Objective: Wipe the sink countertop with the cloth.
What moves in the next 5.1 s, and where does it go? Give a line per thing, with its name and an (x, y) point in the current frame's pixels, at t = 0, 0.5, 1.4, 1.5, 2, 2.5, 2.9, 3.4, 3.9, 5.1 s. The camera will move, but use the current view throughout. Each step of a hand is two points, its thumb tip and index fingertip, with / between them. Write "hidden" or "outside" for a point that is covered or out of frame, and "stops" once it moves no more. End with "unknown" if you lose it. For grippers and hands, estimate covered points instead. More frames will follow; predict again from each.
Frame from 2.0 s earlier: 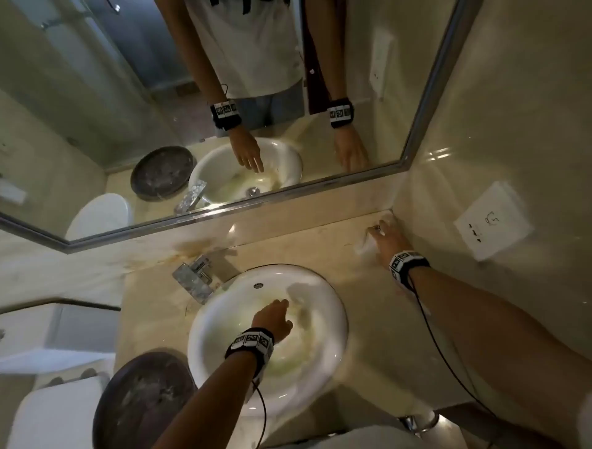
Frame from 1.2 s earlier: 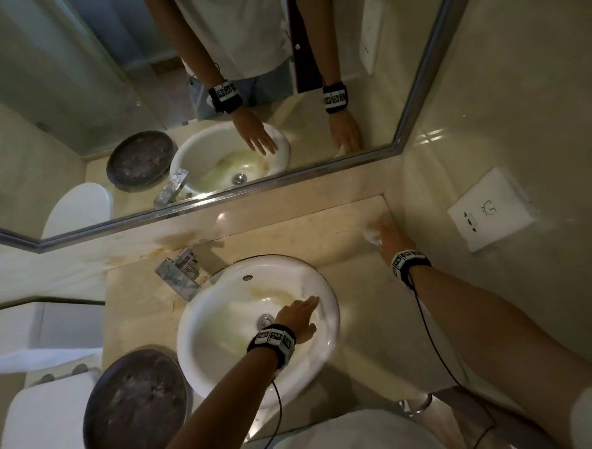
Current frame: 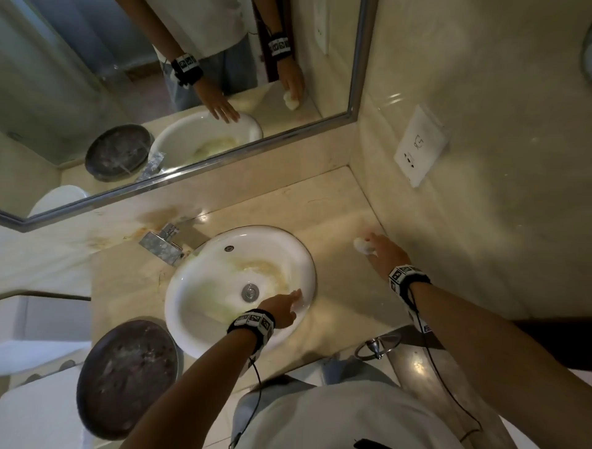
white cloth: (364, 246) (381, 265) (328, 285) (334, 286) (359, 260) (379, 249) (391, 270) (375, 311) (337, 301) (332, 252)
left hand: (293, 311)/(300, 287) (285, 308)/(300, 289) (286, 312)/(302, 291) (285, 311)/(302, 291) (286, 311)/(301, 290) (284, 308)/(300, 290) stops
right hand: (372, 254)/(366, 239) (382, 271)/(383, 259) (328, 292)/(332, 281) (334, 288)/(334, 275) (353, 275)/(357, 254) (391, 271)/(382, 254) (395, 295)/(391, 266) (372, 316)/(381, 289) (332, 311)/(347, 288) (338, 266)/(335, 244)

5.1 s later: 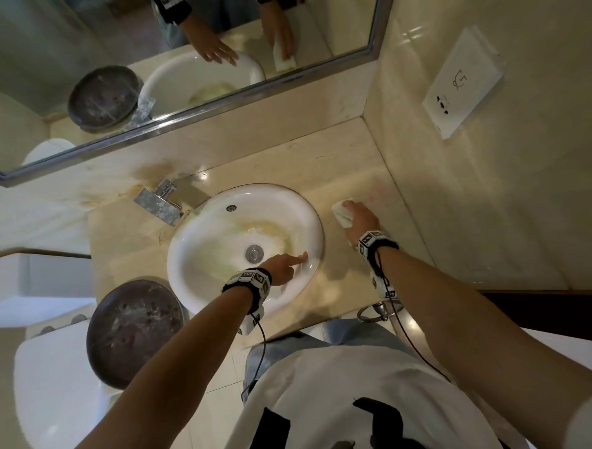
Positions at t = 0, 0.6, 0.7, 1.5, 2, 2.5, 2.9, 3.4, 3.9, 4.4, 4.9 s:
white cloth: (342, 214) (336, 250) (337, 238) (350, 230) (380, 196) (346, 247) (328, 266) (298, 306) (322, 282) (371, 198) (375, 232)
left hand: (286, 268)/(308, 253) (288, 271)/(308, 252) (289, 271)/(308, 252) (287, 273)/(309, 255) (285, 280)/(300, 265) (282, 278)/(302, 269) (284, 280)/(301, 269) (282, 285)/(293, 285) (291, 279)/(284, 294) (293, 278)/(281, 290) (292, 275)/(281, 281)
right hand: (348, 229)/(345, 205) (337, 258)/(335, 234) (339, 248)/(337, 222) (346, 237)/(349, 212) (384, 210)/(384, 189) (343, 255)/(342, 238) (334, 272)/(327, 259) (315, 311)/(294, 303) (335, 279)/(320, 275) (376, 205)/(372, 193) (371, 238)/(378, 222)

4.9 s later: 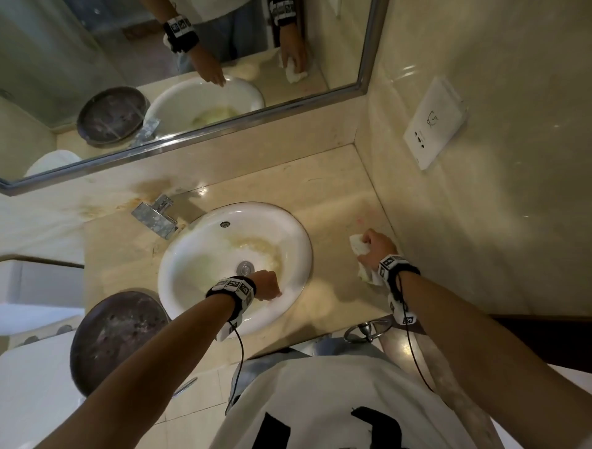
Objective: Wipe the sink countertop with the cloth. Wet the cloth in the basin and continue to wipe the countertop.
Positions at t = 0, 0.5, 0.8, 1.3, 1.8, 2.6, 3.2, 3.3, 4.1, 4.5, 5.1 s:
white cloth: (362, 253) (325, 268) (322, 265) (320, 241) (316, 213) (336, 215) (350, 188) (352, 192) (295, 203) (269, 187) (282, 215)
left hand: (279, 292)/(268, 298) (278, 291)/(268, 294) (279, 280)/(291, 265) (281, 289)/(294, 265) (284, 247)/(298, 233) (279, 245)/(293, 224) (267, 221)/(276, 207) (258, 215)/(259, 200) (234, 218)/(246, 201) (230, 221)/(247, 202) (199, 254)/(197, 232)
right hand: (358, 258)/(364, 244) (337, 295)/(315, 253) (327, 291)/(319, 252) (312, 259)/(324, 227) (309, 223)/(321, 205) (337, 226)/(335, 207) (350, 203)/(346, 185) (355, 206)/(350, 188) (296, 214)/(296, 191) (272, 201)/(270, 181) (280, 231)/(285, 210)

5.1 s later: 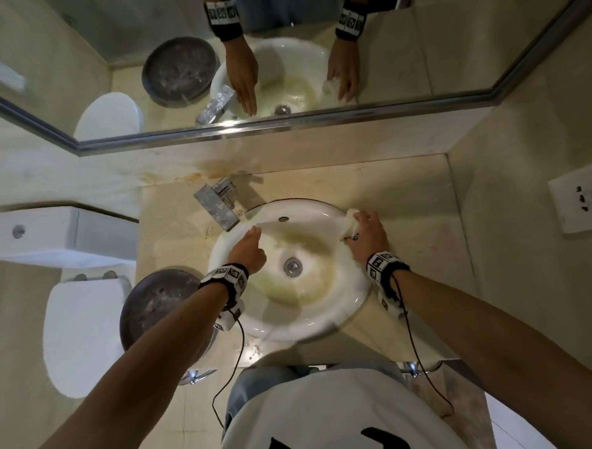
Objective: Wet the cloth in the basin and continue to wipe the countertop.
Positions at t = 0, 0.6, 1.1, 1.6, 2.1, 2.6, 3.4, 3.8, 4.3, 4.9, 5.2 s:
white cloth: (351, 225) (264, 217) (347, 183) (273, 188) (242, 197) (243, 220) (212, 229) (205, 235) (190, 253) (162, 250) (149, 254)
left hand: (256, 250)/(256, 224) (222, 261)/(222, 241) (209, 253)/(221, 240) (209, 256)/(219, 241) (208, 255)/(218, 239) (198, 257)/(210, 240) (161, 297)/(169, 291) (160, 296)/(166, 299) (154, 299)/(170, 291) (142, 310)/(168, 288) (146, 298)/(163, 288)
right hand: (344, 242)/(354, 219) (288, 221)/(282, 199) (347, 196)/(351, 177) (274, 197)/(270, 177) (240, 205)/(240, 185) (247, 226)/(255, 204) (219, 242)/(218, 217) (207, 249)/(211, 228) (190, 272)/(196, 247) (167, 266)/(161, 235) (151, 263)/(151, 247)

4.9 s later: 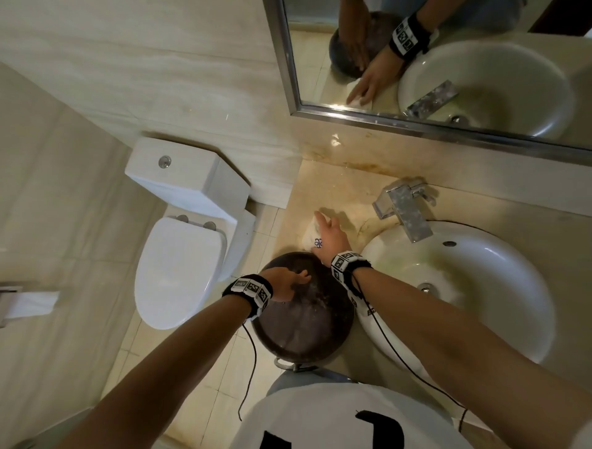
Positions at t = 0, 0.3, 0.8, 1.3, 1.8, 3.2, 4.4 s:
white cloth: (314, 232) (304, 232) (320, 227) (319, 235) (332, 198) (335, 180) (325, 181)
left hand: (287, 288)/(311, 274) (295, 277)/(307, 272) (302, 238)/(304, 211) (298, 234)/(301, 230) (305, 202)/(310, 197) (308, 181)/(319, 167) (319, 194)/(321, 176)
right hand: (315, 250)/(317, 216) (305, 243)/(308, 226) (342, 233)/(333, 216) (343, 254)/(341, 252) (354, 216)/(354, 199) (335, 198)/(355, 174) (326, 185)/(325, 172)

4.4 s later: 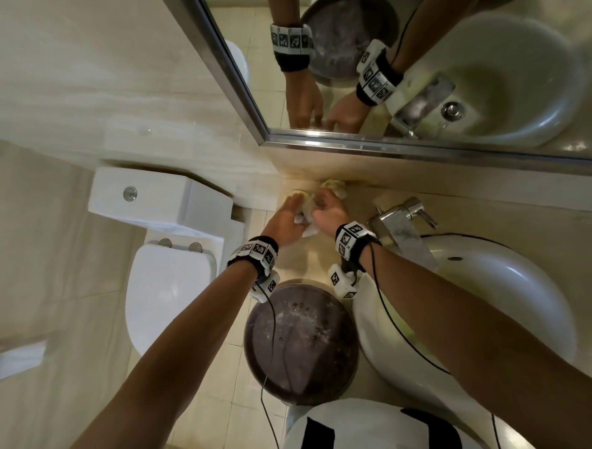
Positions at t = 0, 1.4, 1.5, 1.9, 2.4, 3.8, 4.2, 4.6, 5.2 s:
white cloth: (310, 206) (335, 208) (338, 208) (347, 214) (332, 246) (401, 269) (452, 237) (448, 229) (416, 223)
left hand: (305, 221)/(305, 198) (314, 219)/(337, 187) (320, 219)/(342, 187) (336, 216)/(356, 188) (323, 255)/(338, 226) (368, 286)/(369, 264) (400, 282)/(410, 253) (405, 262)/(418, 253) (353, 228)/(366, 222)
right hand: (311, 211)/(309, 195) (341, 244)/(346, 209) (342, 245)/(347, 209) (342, 236)/(366, 207) (339, 249)/(343, 225) (442, 277)/(450, 273) (494, 235)/(502, 234) (473, 230)/(477, 218) (429, 211)/(414, 196)

